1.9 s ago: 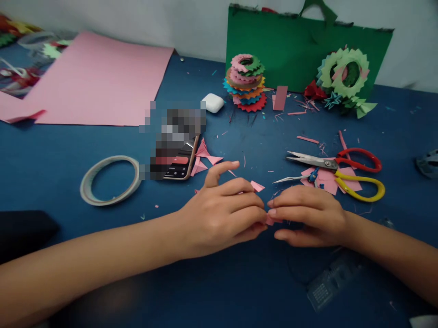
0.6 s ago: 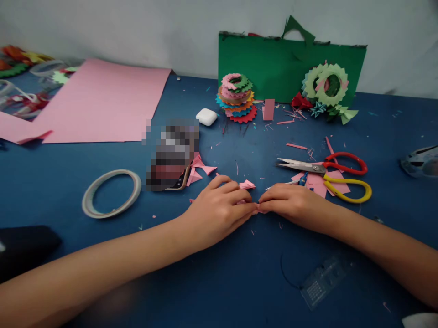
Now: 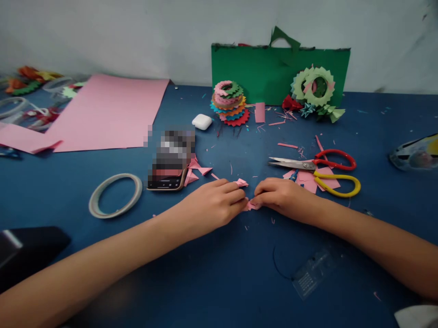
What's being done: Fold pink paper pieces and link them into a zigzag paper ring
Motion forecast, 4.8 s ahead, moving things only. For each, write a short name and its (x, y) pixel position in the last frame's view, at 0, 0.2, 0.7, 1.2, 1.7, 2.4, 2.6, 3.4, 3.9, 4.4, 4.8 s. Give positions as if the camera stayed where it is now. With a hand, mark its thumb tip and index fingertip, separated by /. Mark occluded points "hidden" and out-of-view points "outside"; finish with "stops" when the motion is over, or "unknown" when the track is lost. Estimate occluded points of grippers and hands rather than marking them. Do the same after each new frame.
pink zigzag paper ring: (242, 186) (241, 186) (239, 186) (236, 189) (240, 186) (243, 182) (243, 197) (244, 182) stops
left hand: (248, 208)/(246, 206) (246, 208)/(247, 207) (249, 207)/(247, 206) (246, 210)/(246, 209) (250, 206)/(252, 204) (252, 207)/(256, 209) (252, 209)/(253, 202) (242, 203)/(247, 206) stops

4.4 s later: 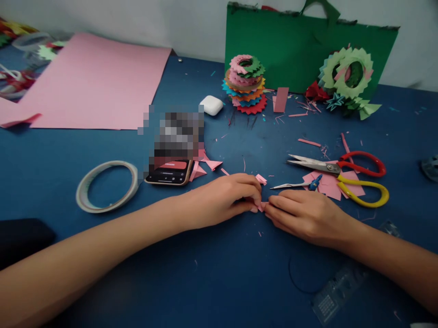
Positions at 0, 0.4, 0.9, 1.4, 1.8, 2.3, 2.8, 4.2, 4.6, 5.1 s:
pink zigzag paper ring: (260, 182) (260, 183) (260, 183) (259, 181) (259, 187) (252, 194) (252, 197) (243, 198) stops
small folded pink paper piece: (262, 207) (263, 206) (262, 207) (262, 206) (269, 208) (279, 210) (276, 213) (265, 216) stops
left hand: (258, 206)/(262, 211) (258, 206)/(264, 211) (258, 206)/(262, 205) (257, 205)/(259, 205) (256, 210)/(261, 208) (271, 217)/(273, 217) (271, 220)/(270, 222) (265, 219)/(251, 216) (273, 216)/(253, 211) (273, 217)/(255, 213)
right hand: (274, 217)/(267, 213) (273, 217)/(270, 215) (272, 216)/(269, 214) (271, 214)/(264, 210) (269, 209)/(269, 208) (274, 216)/(273, 210) (276, 217)/(273, 215) (268, 219)/(258, 216) (270, 214)/(261, 213) (267, 217)/(263, 216)

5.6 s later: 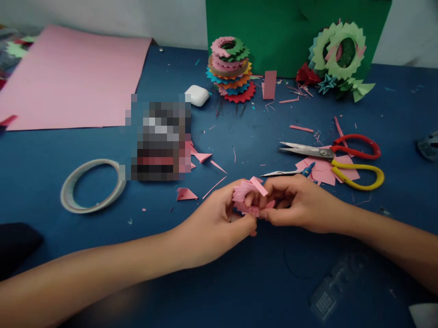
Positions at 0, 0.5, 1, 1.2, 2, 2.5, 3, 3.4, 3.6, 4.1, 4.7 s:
pink zigzag paper ring: (241, 195) (235, 189) (234, 186) (234, 185) (237, 189) (240, 192) (240, 190) (244, 196) (237, 188) (233, 185) (252, 169)
small folded pink paper piece: (265, 209) (259, 203) (258, 200) (258, 200) (257, 206) (259, 209) (261, 207) (263, 210) (259, 202) (258, 199) (263, 199)
left hand: (259, 216)/(256, 211) (267, 205)/(248, 205) (262, 198)/(246, 204) (260, 197)/(244, 204) (260, 203)/(250, 204) (260, 201)/(254, 206) (262, 203)/(258, 206) (261, 208)/(258, 211) (262, 198)/(251, 204) (258, 194)/(243, 200) (259, 186)/(249, 167)
right hand: (260, 219)/(262, 213) (260, 212)/(273, 203) (262, 206)/(271, 197) (262, 206)/(269, 200) (256, 212)/(274, 207) (258, 219)/(269, 207) (257, 219)/(267, 207) (258, 221)/(268, 208) (258, 209)/(266, 198) (262, 206)/(266, 196) (258, 204)/(267, 201)

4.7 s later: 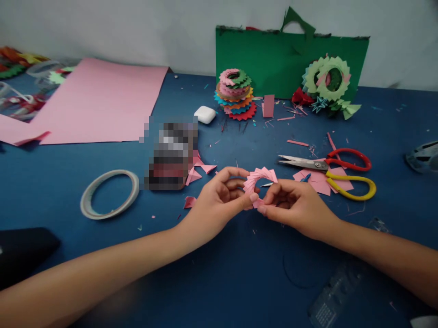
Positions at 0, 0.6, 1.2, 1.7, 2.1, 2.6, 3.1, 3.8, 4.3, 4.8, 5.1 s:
small folded pink paper piece: (263, 207) (264, 201) (262, 196) (257, 203) (261, 201) (263, 209) (262, 207) (265, 201) (262, 207) (260, 211) (260, 214)
left hand: (259, 195)/(250, 178) (253, 187)/(249, 175) (247, 188)/(248, 174) (258, 201)/(259, 200) (253, 207)/(261, 197) (254, 216)/(268, 212) (254, 214)/(269, 211) (256, 212)/(260, 207) (255, 218)/(258, 215) (255, 216)/(256, 211) (248, 220)/(252, 226)
right hand: (258, 211)/(266, 208) (261, 206)/(260, 203) (265, 203)/(264, 201) (263, 211)/(261, 207) (259, 207)/(261, 197) (260, 215)/(259, 200) (260, 219)/(264, 204) (265, 205)/(269, 191) (263, 213)/(265, 201) (273, 225)/(269, 224) (264, 226)/(264, 210)

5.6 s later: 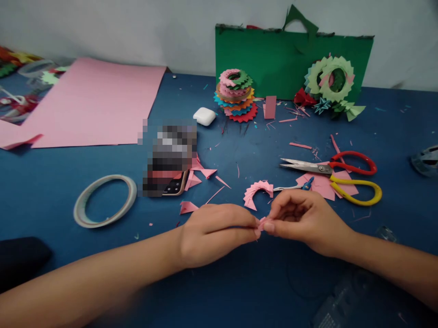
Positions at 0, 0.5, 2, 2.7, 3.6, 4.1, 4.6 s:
pink zigzag paper ring: (257, 188) (257, 188) (257, 188) (257, 188) (259, 191) (250, 193) (238, 212)
small folded pink paper piece: (264, 224) (265, 216) (264, 219) (264, 214) (284, 182) (281, 181) (271, 193)
left hand: (253, 234)/(260, 236) (256, 228)/(259, 230) (254, 232)/(259, 233) (251, 224)/(262, 218) (264, 212)/(268, 188) (265, 195)/(258, 182) (219, 218)/(250, 214)
right hand: (264, 239)/(271, 220) (264, 228)/(272, 213) (267, 223)/(268, 213) (266, 217)/(264, 216) (287, 178)/(286, 175) (286, 184)/(283, 176) (275, 197)/(272, 191)

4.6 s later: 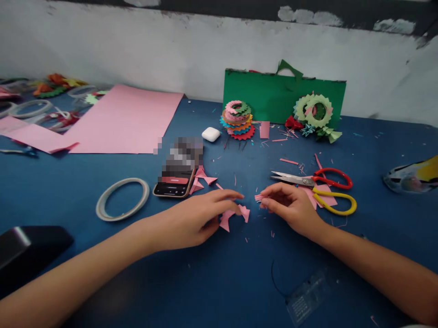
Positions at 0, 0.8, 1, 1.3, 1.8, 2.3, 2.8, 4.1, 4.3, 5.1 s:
pink zigzag paper ring: (231, 213) (245, 212) (243, 213) (241, 214) (241, 214) (243, 224) (244, 206) (239, 208) (247, 210) (243, 208)
small folded pink paper piece: (259, 198) (260, 195) (261, 191) (254, 200) (250, 204) (251, 202) (252, 211) (250, 221) (250, 226) (247, 234)
left hand: (215, 218)/(241, 216) (242, 208)/(251, 203) (248, 198)/(252, 196) (247, 201)/(249, 198) (247, 210)/(250, 202) (246, 213)/(250, 206) (243, 214)/(248, 214) (242, 226)/(248, 232) (247, 227)/(247, 222) (247, 230)/(244, 233)
right hand: (262, 201)/(261, 197) (264, 199)/(261, 193) (264, 194)/(263, 190) (256, 201)/(258, 199) (251, 208)/(256, 207) (250, 209)/(251, 199) (259, 219)/(254, 214) (266, 228)/(252, 227) (265, 234)/(253, 233) (257, 242)/(250, 240)

